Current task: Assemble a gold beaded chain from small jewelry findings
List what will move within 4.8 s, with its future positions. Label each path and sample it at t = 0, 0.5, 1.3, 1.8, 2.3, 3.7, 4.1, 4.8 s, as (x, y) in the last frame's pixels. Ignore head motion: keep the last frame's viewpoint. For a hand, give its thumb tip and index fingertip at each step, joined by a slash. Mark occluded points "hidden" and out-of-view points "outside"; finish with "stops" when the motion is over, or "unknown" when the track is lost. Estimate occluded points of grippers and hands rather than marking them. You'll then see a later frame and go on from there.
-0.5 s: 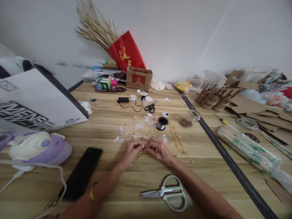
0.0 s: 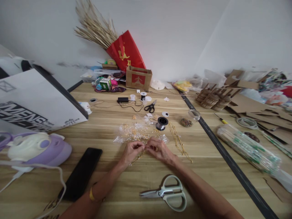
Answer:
right hand: (146, 149)/(146, 151) (146, 150)/(146, 151) (147, 148)/(148, 148) (147, 147)/(146, 149) (147, 147)/(146, 149) (146, 149)/(146, 151) (147, 148)/(147, 150) (147, 146)/(146, 145)

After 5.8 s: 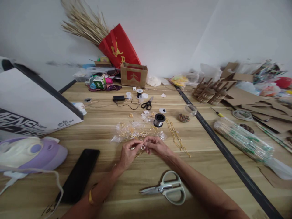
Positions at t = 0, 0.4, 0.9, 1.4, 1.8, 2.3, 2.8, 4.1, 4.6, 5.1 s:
gold beaded chain with ring clasp: (142, 150) (142, 150) (142, 150) (142, 150) (141, 150) (142, 150) (141, 152) (138, 153) stops
left hand: (142, 144)/(144, 145) (143, 144)/(144, 145) (143, 145)/(143, 145) (143, 144)/(143, 145) (143, 144)/(142, 144) (144, 143)/(143, 146) (145, 146)/(143, 150) (144, 146)/(143, 151) (143, 145)/(142, 147) (141, 146)/(140, 147)
right hand: (144, 144)/(144, 146) (144, 145)/(143, 144) (144, 145)/(144, 146) (145, 142)/(145, 144) (145, 142)/(144, 145) (144, 144)/(145, 146) (145, 147)/(146, 148) (144, 146)/(144, 148) (143, 148)/(142, 150) (144, 150)/(142, 151)

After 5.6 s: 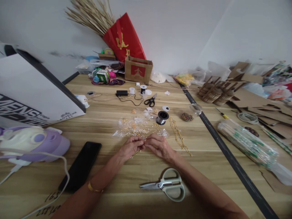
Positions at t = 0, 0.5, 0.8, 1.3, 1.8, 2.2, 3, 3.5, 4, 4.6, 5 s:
gold beaded chain with ring clasp: (139, 150) (140, 150) (140, 149) (146, 146) (146, 147) (145, 147) (142, 144) (141, 147) stops
left hand: (144, 143)/(143, 142) (146, 143)/(144, 144) (147, 143)/(145, 144) (145, 142)/(146, 144) (144, 143)/(146, 145) (146, 141)/(146, 143) (144, 137)/(142, 140) stops
right hand: (147, 146)/(144, 147) (147, 144)/(146, 146) (148, 140)/(147, 141) (148, 141)/(146, 141) (148, 142)/(146, 143) (148, 141)/(148, 143) (150, 137)/(151, 139) (150, 141)/(149, 143) (150, 140)/(150, 142) (149, 143)/(149, 145) (149, 143)/(150, 145)

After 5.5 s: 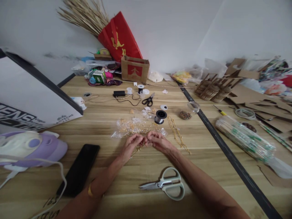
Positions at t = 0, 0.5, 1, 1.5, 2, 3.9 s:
left hand: (143, 138)/(145, 139) (146, 144)/(144, 141) (146, 144)/(144, 143) (145, 141)/(146, 144) stops

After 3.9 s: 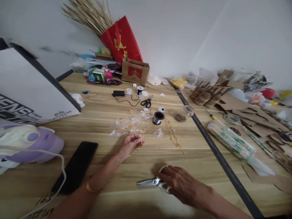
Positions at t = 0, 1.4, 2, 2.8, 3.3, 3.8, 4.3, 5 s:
large white-handled scissors: hidden (158, 156) (156, 153) (156, 154) (158, 154) (166, 163) (165, 166) (164, 165)
left hand: (143, 140)/(141, 140) (146, 142)/(144, 142) (147, 144)/(146, 144) (147, 144)/(146, 144) (146, 143)/(145, 144) (141, 137)/(141, 137) stops

